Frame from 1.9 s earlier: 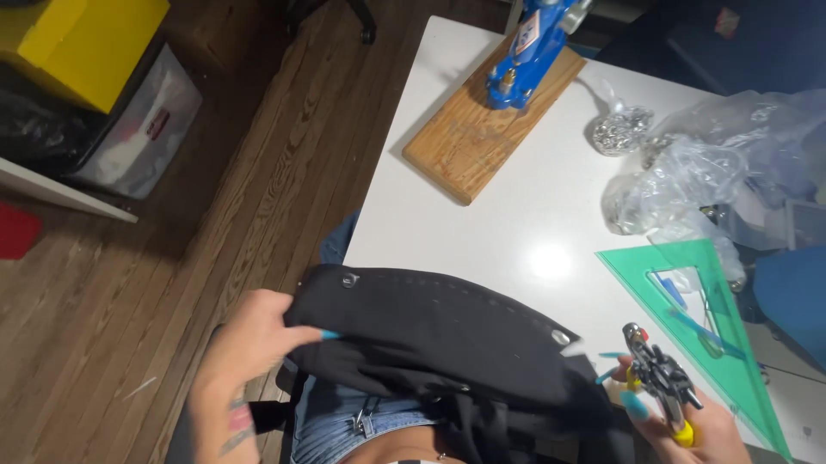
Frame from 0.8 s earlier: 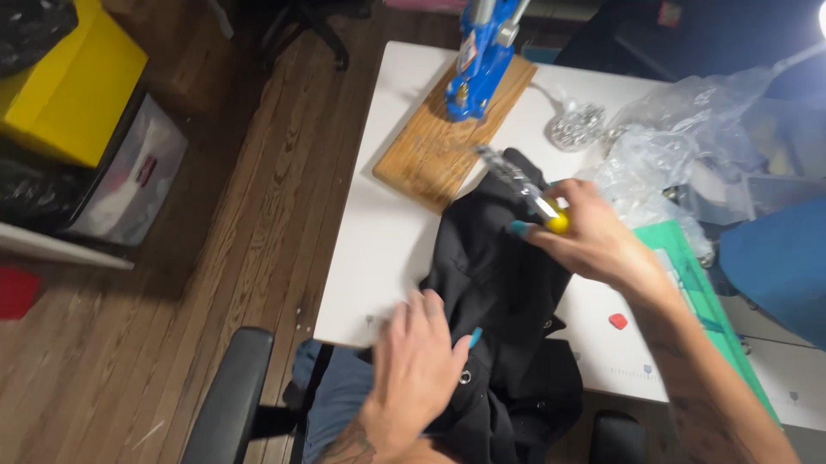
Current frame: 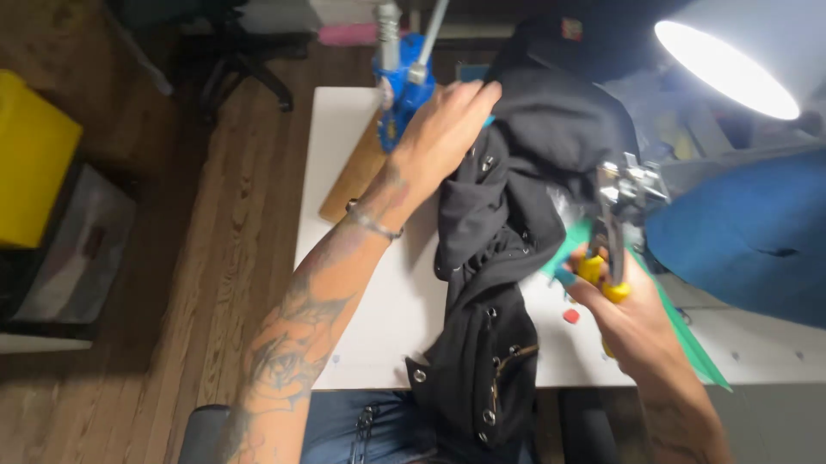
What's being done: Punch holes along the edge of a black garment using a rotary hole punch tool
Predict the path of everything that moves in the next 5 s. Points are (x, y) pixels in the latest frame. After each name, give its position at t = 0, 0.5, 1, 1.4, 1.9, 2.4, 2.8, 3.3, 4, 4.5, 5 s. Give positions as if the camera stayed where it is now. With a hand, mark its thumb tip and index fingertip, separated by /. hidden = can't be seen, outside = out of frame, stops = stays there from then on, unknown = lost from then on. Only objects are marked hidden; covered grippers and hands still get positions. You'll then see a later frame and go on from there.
black garment with eyelets: (503, 219) (505, 222) (450, 164) (449, 187) (429, 199) (430, 205) (426, 204) (417, 203) (399, 192) (421, 190) (441, 190)
yellow-handled rotary hole punch: (612, 238) (642, 303) (572, 264) (532, 248) (504, 245) (528, 295) (564, 345) (517, 424) (568, 362) (553, 353) (578, 350)
left hand: (465, 114)/(494, 89) (466, 356)/(453, 325) (378, 139)/(383, 143) (356, 232)/(364, 228) (383, 343)/(378, 321) (351, 275)/(368, 254) (388, 335)/(403, 292) (329, 307)/(321, 332) (302, 210)/(285, 200) (374, 89)/(364, 97) (532, 186)/(531, 165)
right hand: (569, 287)/(573, 259) (606, 335)/(596, 301) (541, 310)/(528, 277) (508, 270)/(503, 250) (494, 294)/(480, 256) (523, 328)/(504, 303) (556, 386)/(527, 375) (533, 409)/(510, 409) (568, 406)/(565, 362) (553, 401)/(560, 334) (577, 402)/(594, 333)

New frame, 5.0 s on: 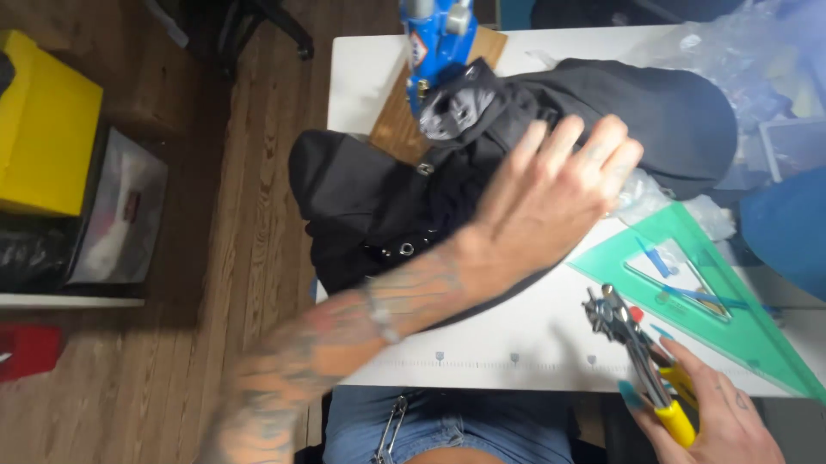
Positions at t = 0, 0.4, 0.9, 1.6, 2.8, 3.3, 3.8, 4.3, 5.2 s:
black garment with eyelets: (484, 168) (501, 183) (434, 187) (445, 218) (445, 218) (445, 218) (445, 218) (445, 218) (447, 207)
yellow-handled rotary hole punch: (641, 358) (692, 361) (618, 304) (641, 330) outside outside outside outside (578, 291)
green triangular set square: (680, 281) (680, 281) (680, 281) (680, 281) (707, 295) (748, 298) (794, 321) (769, 305) (769, 305)
left hand: (610, 174)/(614, 149) (539, 117)/(537, 96) (175, 144)/(181, 142) (231, 344)/(223, 335) (700, 387)/(729, 332) (821, 415)/outside outside (746, 438)/(750, 404) (333, 309)/(322, 310)
right hand: (636, 416)/(664, 341) (670, 397)/(706, 332) (628, 353)/(656, 286) (624, 357)/(641, 290) outside outside outside outside (580, 336)/(574, 289)

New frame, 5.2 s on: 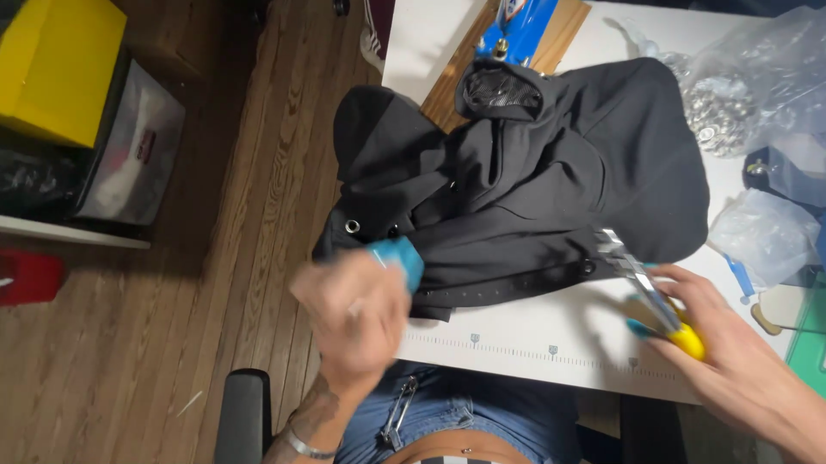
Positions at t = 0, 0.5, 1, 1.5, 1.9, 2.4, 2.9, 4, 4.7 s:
black garment with eyelets: (516, 187) (528, 205) (537, 210) (528, 205) (529, 209) (509, 212) (509, 212) (492, 216) (493, 214)
yellow-handled rotary hole punch: (649, 294) (709, 300) (717, 298) (713, 291) (715, 295) (699, 408) (567, 437) (546, 420) (542, 417)
left hand: (403, 280)/(390, 279) (400, 313)/(361, 304) (423, 362)/(423, 369) (378, 317)/(353, 307) (448, 316)/(480, 310) (390, 350)/(378, 345) (423, 351)/(422, 356) (447, 325)/(449, 326) (451, 329)/(455, 337)
right hand: (647, 341)/(643, 291) (703, 351)/(699, 305) (711, 346)/(703, 301) (713, 340)/(703, 303) (714, 343)/(708, 307) (696, 439)/(662, 430) (560, 442)/(545, 444) (534, 427)/(516, 432) (534, 425)/(513, 425)

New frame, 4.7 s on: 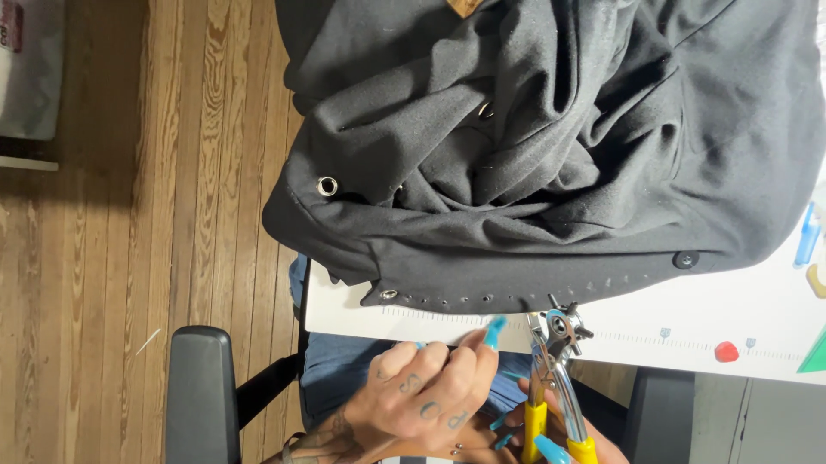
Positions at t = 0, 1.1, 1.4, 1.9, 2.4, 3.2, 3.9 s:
black garment with eyelets: (542, 155) (536, 155) (540, 157) (537, 157) (541, 164) (554, 181) (555, 193)
yellow-handled rotary hole punch: (552, 380) (547, 376) (546, 378) (549, 377) (551, 382) (565, 405) (660, 395)
left hand: (486, 336)/(492, 348) (492, 323)/(496, 337) (492, 326)/(495, 336) (492, 326)/(496, 335) (501, 413)/(500, 384) (542, 403)/(539, 373) (506, 360)/(507, 395)
right hand: (545, 391)/(517, 385) (522, 421)/(514, 395) (521, 426)/(517, 390) (522, 426)/(525, 387) (522, 420)/(511, 398) (530, 438)/(522, 419) outside/(609, 409)

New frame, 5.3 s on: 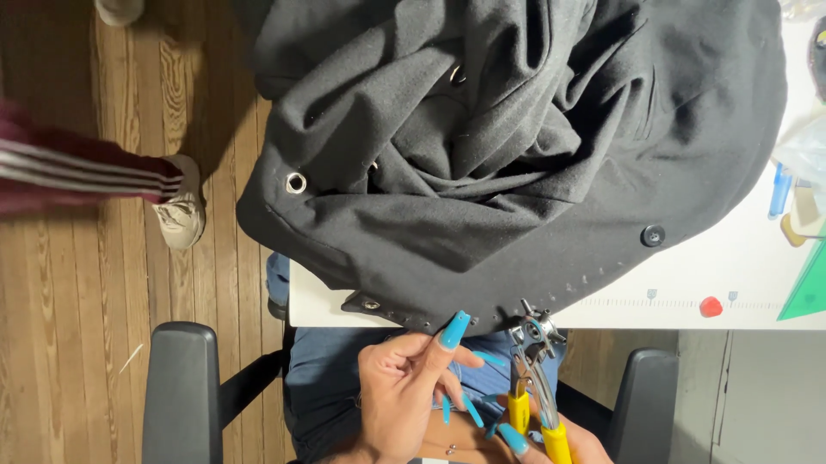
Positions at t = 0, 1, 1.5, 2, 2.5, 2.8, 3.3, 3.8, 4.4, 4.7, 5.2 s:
yellow-handled rotary hole punch: (533, 378) (537, 372) (529, 373) (547, 377) (551, 371) (550, 369) (550, 369) (545, 370) (568, 370) (573, 362) (571, 362)
right hand: (507, 434)/(501, 395) (506, 417)/(508, 406) (500, 420)/(506, 427) (526, 428)/(507, 407) (528, 413)/(504, 409) (526, 416)/(506, 405) (530, 409)/(506, 410) (518, 409)/(531, 429) (549, 414)/(536, 422) (560, 408)/(532, 403) (557, 404)/(531, 406)

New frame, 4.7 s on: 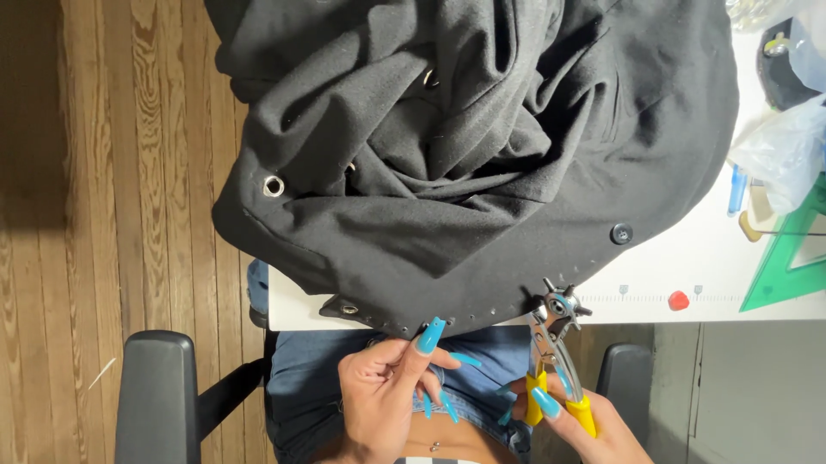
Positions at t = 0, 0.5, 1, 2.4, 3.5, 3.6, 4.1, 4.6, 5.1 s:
yellow-handled rotary hole punch: (554, 357) (552, 357) (551, 356) (567, 353) (569, 352) (569, 353) (583, 347) stops
right hand: (542, 402)/(515, 399) (539, 399)/(515, 403) (538, 397)/(521, 414) (553, 397)/(528, 402) (551, 396)/(585, 413) (549, 395)/(579, 414) (575, 399)/(543, 394) (578, 389)/(543, 391) (571, 383)/(560, 415)

